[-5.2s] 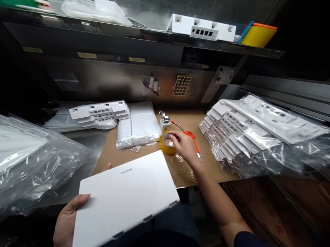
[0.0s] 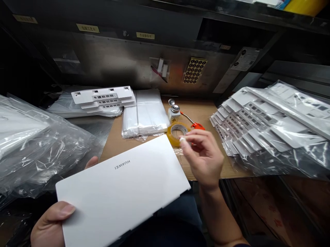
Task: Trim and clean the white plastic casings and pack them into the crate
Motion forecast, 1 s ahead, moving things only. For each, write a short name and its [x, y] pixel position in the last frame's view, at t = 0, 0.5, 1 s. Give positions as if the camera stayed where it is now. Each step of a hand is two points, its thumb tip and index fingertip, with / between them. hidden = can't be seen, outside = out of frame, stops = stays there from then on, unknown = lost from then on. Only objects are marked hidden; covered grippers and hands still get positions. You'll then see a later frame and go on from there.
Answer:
small white wipe: [183, 141] [184, 144] [177, 105]
right hand: [184, 142]/[184, 139] [182, 150]/[181, 144] [180, 104]/[176, 105]

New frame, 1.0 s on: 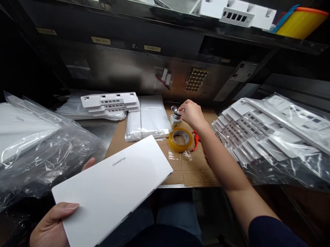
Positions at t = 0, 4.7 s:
white Huawei plastic casing: [112, 189] [130, 192]
small white wipe: [179, 112] [190, 146]
left hand: [75, 208]/[85, 171] [75, 204]/[101, 169]
right hand: [183, 111]/[178, 112] [192, 145]/[190, 142]

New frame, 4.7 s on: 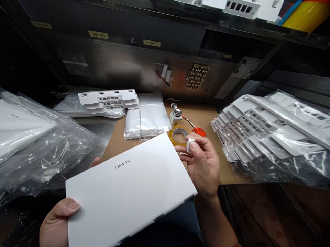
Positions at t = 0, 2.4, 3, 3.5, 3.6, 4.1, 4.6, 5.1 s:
white Huawei plastic casing: [129, 190] [126, 175] [124, 182] [125, 183] [132, 186] [126, 185] [131, 187] [130, 184]
white eraser block: [164, 71] [153, 140] [163, 150] [173, 153] [169, 153] [182, 152] [179, 156] [187, 140]
left hand: [71, 203]/[99, 167] [89, 195]/[106, 159] [82, 208]/[101, 164] [82, 208]/[99, 164] [87, 207]/[102, 165] [82, 210]/[102, 165] [85, 206]/[104, 157] [88, 202]/[110, 155]
right hand: [192, 143]/[190, 140] [166, 145]/[159, 142] [172, 154]/[167, 154] [177, 157]/[172, 158] [178, 157]/[172, 158] [184, 156]/[178, 158] [182, 156]/[175, 158] [186, 146]/[181, 146]

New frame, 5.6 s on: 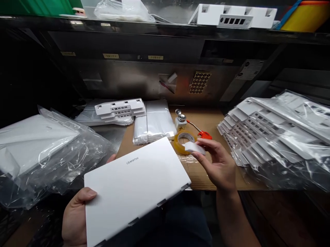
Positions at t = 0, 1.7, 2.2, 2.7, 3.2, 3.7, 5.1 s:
white Huawei plastic casing: [134, 189] hidden hidden [121, 156] [149, 150] [156, 162] [134, 150]
white eraser block: [193, 148] [178, 151] [169, 76] [166, 77] [167, 80] stops
right hand: [194, 153]/[199, 141] [179, 146]/[175, 141] [163, 71]/[167, 68] [159, 67]/[161, 74] [190, 138]/[185, 137] [199, 164]/[191, 165] [178, 118]/[176, 118]

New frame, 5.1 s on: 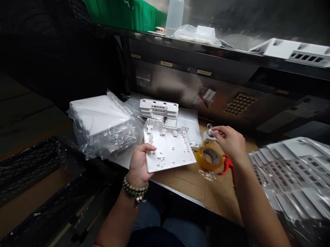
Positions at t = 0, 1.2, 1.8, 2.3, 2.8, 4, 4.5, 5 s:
white Huawei plastic casing: [168, 146] [174, 150] [159, 152] [157, 154] [162, 171] [168, 159] [136, 175] [113, 186]
small white wipe: [212, 132] [169, 183] [210, 164] [208, 163] [215, 141] [202, 138] hidden hidden
red air blow gun: [228, 163] [228, 163] [228, 163] [228, 163] [228, 163] [228, 163] [236, 164] [221, 216]
left hand: [157, 149]/[160, 134] [161, 155]/[164, 134] [139, 160]/[137, 131] [137, 163]/[134, 134] [134, 172]/[138, 146] [160, 171]/[148, 140] unknown
right hand: [211, 132]/[209, 131] [166, 181]/[161, 175] [213, 168]/[210, 163] [213, 167]/[210, 163] [217, 144]/[214, 140] [204, 142]/[202, 138] [236, 166]/[239, 165] [224, 233]/[197, 217]

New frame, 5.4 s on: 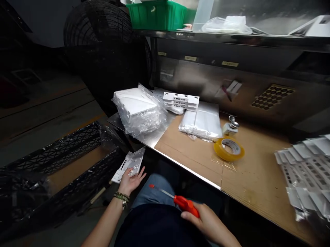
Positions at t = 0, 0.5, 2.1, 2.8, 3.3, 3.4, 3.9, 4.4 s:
white Huawei plastic casing: [129, 165] [129, 164] [244, 170] [262, 176] [260, 175] [257, 167] [234, 146] [236, 146]
red air blow gun: [186, 204] [186, 194] hidden hidden hidden hidden [268, 156] [268, 156]
left hand: [134, 167]/[136, 165] [129, 165]/[130, 165] [210, 136]/[205, 139] [204, 134]/[203, 130] [206, 128]/[204, 123] [208, 126]/[205, 124] [208, 125]/[206, 123] [206, 110]/[222, 100]
right hand: [180, 209]/[186, 214] [181, 203]/[187, 208] [292, 197]/[263, 183] [305, 201]/[285, 188] [291, 193]/[271, 184] [280, 185]/[261, 177] [240, 157]/[231, 155] [244, 159]/[232, 156]

